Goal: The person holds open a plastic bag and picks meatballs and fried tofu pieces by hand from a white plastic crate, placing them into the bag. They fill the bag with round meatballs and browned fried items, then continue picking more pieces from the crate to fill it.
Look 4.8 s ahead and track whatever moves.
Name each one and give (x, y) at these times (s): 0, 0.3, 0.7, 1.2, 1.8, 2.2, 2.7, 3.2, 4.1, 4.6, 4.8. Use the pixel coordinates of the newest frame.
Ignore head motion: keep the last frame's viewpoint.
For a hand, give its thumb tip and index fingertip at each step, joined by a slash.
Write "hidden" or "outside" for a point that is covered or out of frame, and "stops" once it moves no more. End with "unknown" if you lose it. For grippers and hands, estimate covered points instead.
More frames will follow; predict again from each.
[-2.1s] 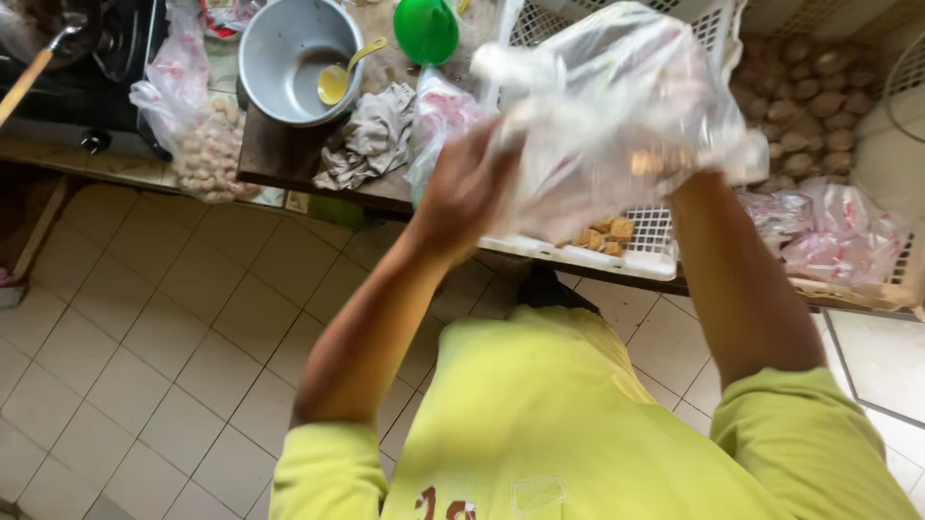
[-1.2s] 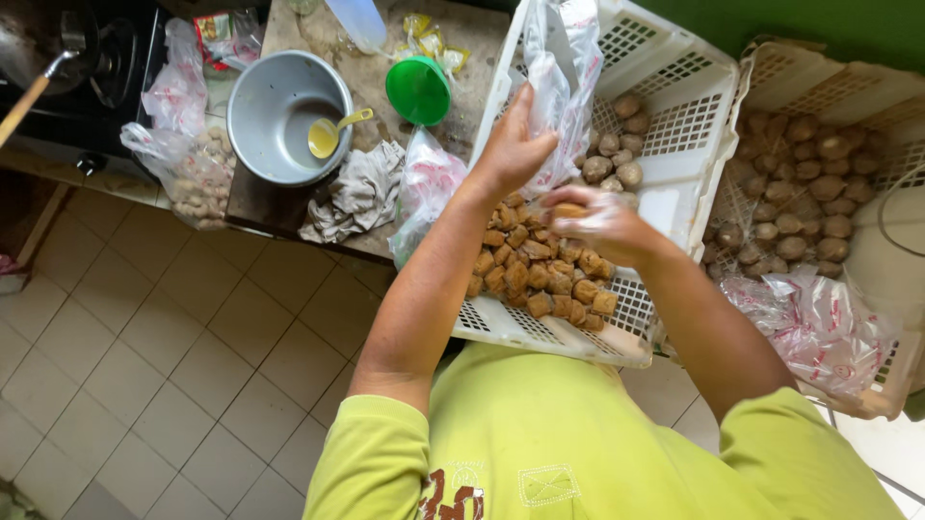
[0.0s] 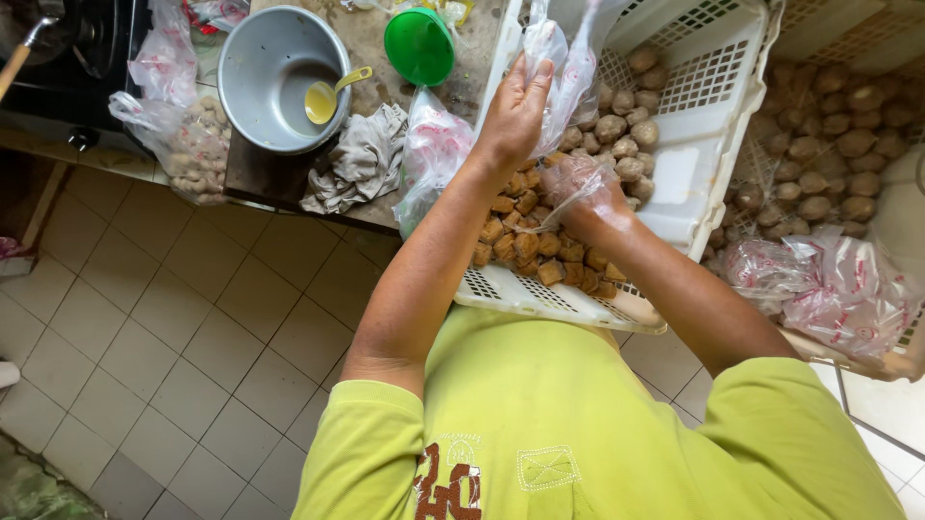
clear plastic bag with red print: (561, 75) (566, 79) (541, 81) (543, 95) (526, 79) (287, 185) (259, 371) (314, 280) (315, 294) (304, 312) (331, 305)
left hand: (547, 65)/(548, 43) (556, 66)/(551, 42) (532, 68)/(520, 42) (532, 67)/(529, 42) (478, 26)/(506, 24) (113, 291)/(162, 213) (192, 420)/(210, 364) (222, 312)/(263, 267) (236, 334)/(269, 288) (252, 348)/(280, 301) (267, 349)/(295, 300)
right hand: (552, 187)/(551, 177) (576, 191)/(566, 182) (608, 47)/(604, 58) (497, 204)/(499, 177) (520, 218)/(497, 174) (505, 161)/(508, 121) (521, 168)/(537, 133) (524, 198)/(561, 171) (515, 224)/(541, 161) (551, 165)/(555, 130) (557, 213)/(531, 182)

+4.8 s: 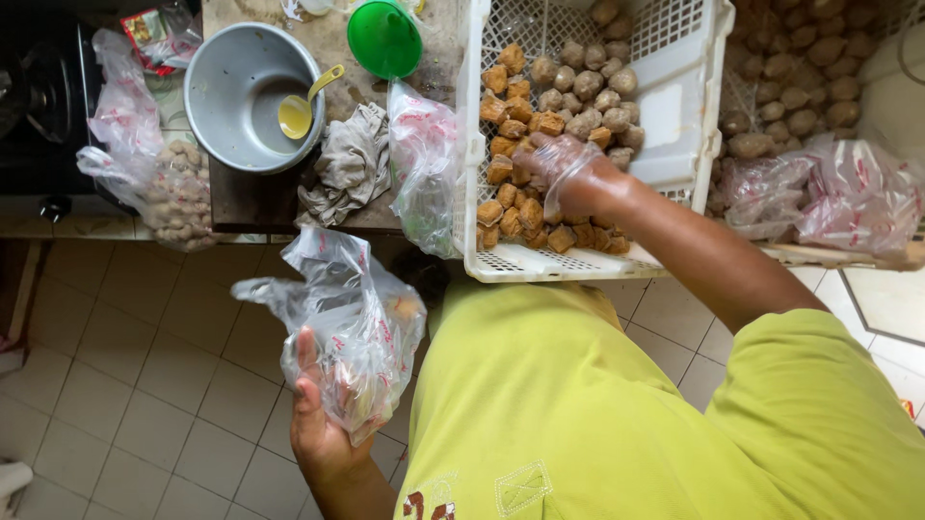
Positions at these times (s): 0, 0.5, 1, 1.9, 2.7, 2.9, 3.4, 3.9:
clear plastic bag with red print: (351, 325) (369, 316) (378, 322) (372, 322) (376, 320) (372, 313) (379, 320) (391, 328)
left hand: (298, 386)/(312, 330) (331, 375)/(338, 325) (337, 384)/(341, 332) (333, 373)/(343, 320) (334, 368)/(347, 316) (331, 367)/(345, 314) (341, 375)/(351, 323) (353, 395)/(356, 345)
right hand: (552, 184)/(518, 159) (522, 166)/(496, 122) (511, 172)/(498, 140) (537, 186)/(525, 157) (530, 242)/(515, 192) (526, 241)/(513, 204) (537, 160)/(534, 150) (553, 150)/(539, 144)

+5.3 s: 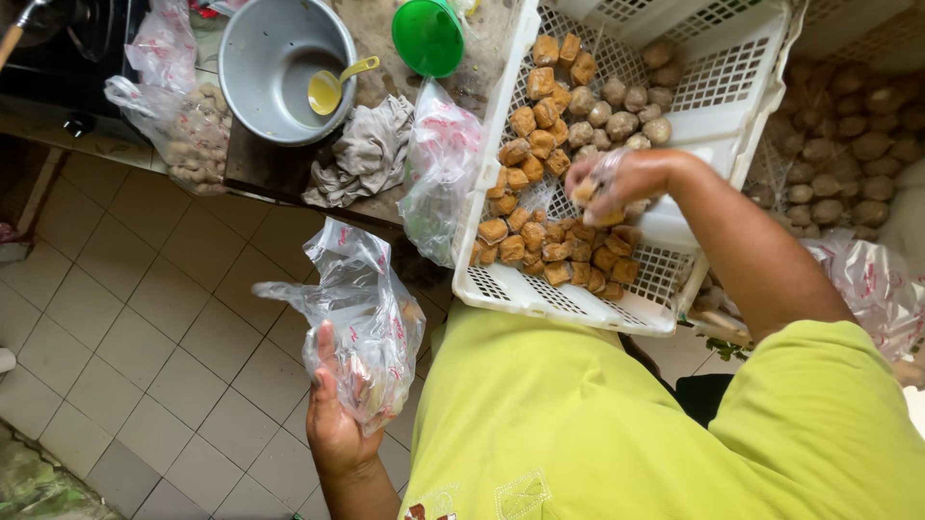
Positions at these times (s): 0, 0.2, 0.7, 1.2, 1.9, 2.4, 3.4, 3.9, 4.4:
clear plastic bag with red print: (361, 324) (369, 318) (366, 309) (380, 301) (385, 314) (390, 286) (419, 348) (484, 374) (397, 329)
fried tofu piece: (584, 192) (574, 65) hidden hidden hidden hidden hidden hidden hidden
left hand: (318, 372)/(332, 323) (322, 367)/(336, 319) (319, 359)/(334, 311) (332, 348)/(349, 302) (345, 355)/(351, 310) (371, 330)/(379, 282) (521, 410)/(539, 358) (456, 407)/(442, 328) (365, 369)/(351, 327)
right hand: (592, 217)/(576, 197) (563, 90)/(563, 69) (563, 241)/(542, 193) (552, 266)/(508, 233) (540, 244)/(529, 232) (500, 189)/(514, 157) (402, 360)/(400, 358) (466, 408)/(469, 396) (570, 223)/(575, 189)

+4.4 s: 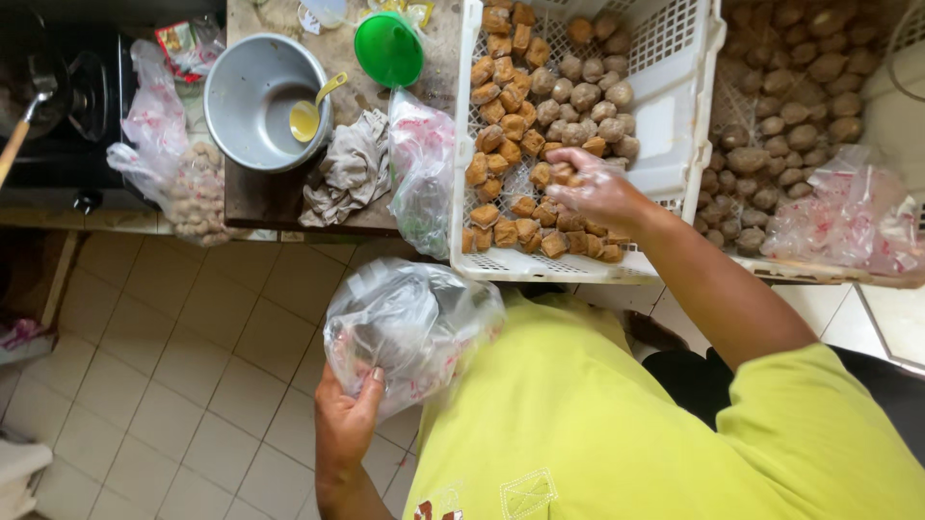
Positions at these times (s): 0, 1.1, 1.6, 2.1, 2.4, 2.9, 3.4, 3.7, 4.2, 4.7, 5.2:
clear plastic bag with red print: (405, 329) (526, 305) (563, 229) (572, 222) (576, 212) (558, 211) (559, 219) (554, 222) (555, 220) (556, 227) (518, 199)
left hand: (379, 372)/(360, 335) (532, 458)/(617, 449) (520, 227)/(526, 187) (511, 219)/(518, 193) (525, 218)/(539, 172) (501, 233)/(506, 196) (508, 227)/(507, 200) (506, 254)/(513, 234) (500, 271)/(492, 234) (510, 304)/(515, 277) (440, 218)/(446, 201)
right hand: (551, 195)/(551, 164) (577, 290)/(540, 230) (549, 269)/(541, 247) (605, 150)/(592, 132) (616, 157)/(604, 149) (599, 173)/(587, 171) (580, 174)/(570, 154) (573, 215)/(561, 208) (596, 164)/(595, 151) (517, 60)/(515, 38) (618, 197)/(605, 187)

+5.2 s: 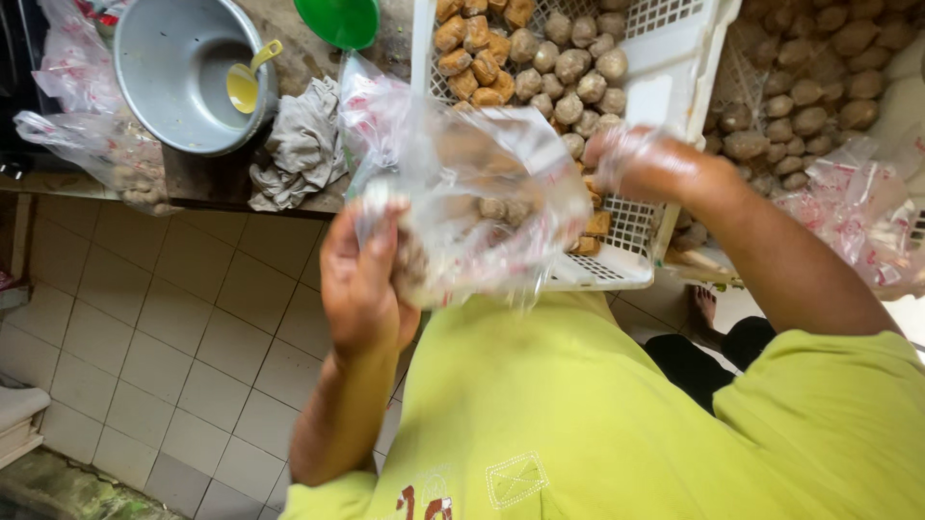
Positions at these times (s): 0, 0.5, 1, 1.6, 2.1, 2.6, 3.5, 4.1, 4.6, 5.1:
clear plastic bag with red print: (477, 209) (510, 146) (272, 349) (273, 389) (279, 353) (282, 352) (291, 363) (280, 368) (299, 371) (309, 363)
left hand: (386, 232)/(393, 211) (386, 16)/(403, 56) (16, 424)/(19, 397) outside (5, 411)/(18, 385) (56, 409)/(73, 382) (95, 452)/(122, 431) (70, 458)/(100, 427) (102, 458)/(144, 413) (123, 456)/(142, 422)
right hand: (602, 177)/(589, 164) (597, 230)/(569, 209) (571, 195)/(543, 167) (501, 2)/outside (549, 231)/(510, 193) (525, 247)/(521, 206) (456, 67)/(451, 28) (545, 236)/(503, 236) (544, 233)/(517, 230) (545, 56)/(545, 29)

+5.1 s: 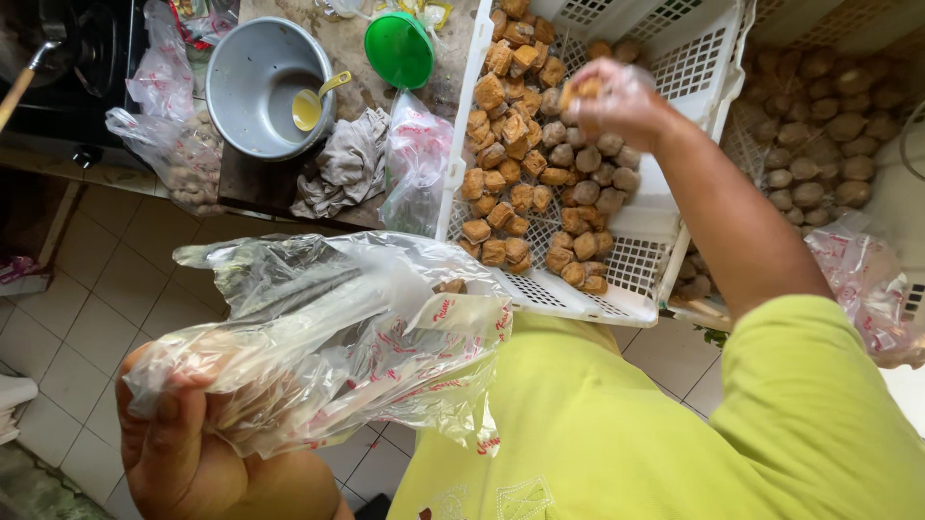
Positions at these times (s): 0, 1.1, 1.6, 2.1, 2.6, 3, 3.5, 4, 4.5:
clear plastic bag with red print: (340, 344) (340, 344) (342, 340) (404, 363) (425, 372) (414, 374) (412, 374) (408, 365) (418, 367)
left hand: (171, 395)/(189, 372) (177, 386)/(192, 366) (182, 392)/(199, 384) (299, 463)/(319, 465) (337, 479)/(358, 479) (297, 480)/(327, 477) (293, 465)/(321, 458) (291, 436)/(315, 427) (307, 448)/(326, 432)
right hand: (573, 115)/(575, 94) (602, 284)/(567, 273) (580, 248)/(574, 241) (577, 182)/(563, 163) (596, 284)/(556, 259) (595, 288)/(556, 271) (603, 293)/(558, 276) (605, 293)/(581, 285) (605, 293)/(595, 288)

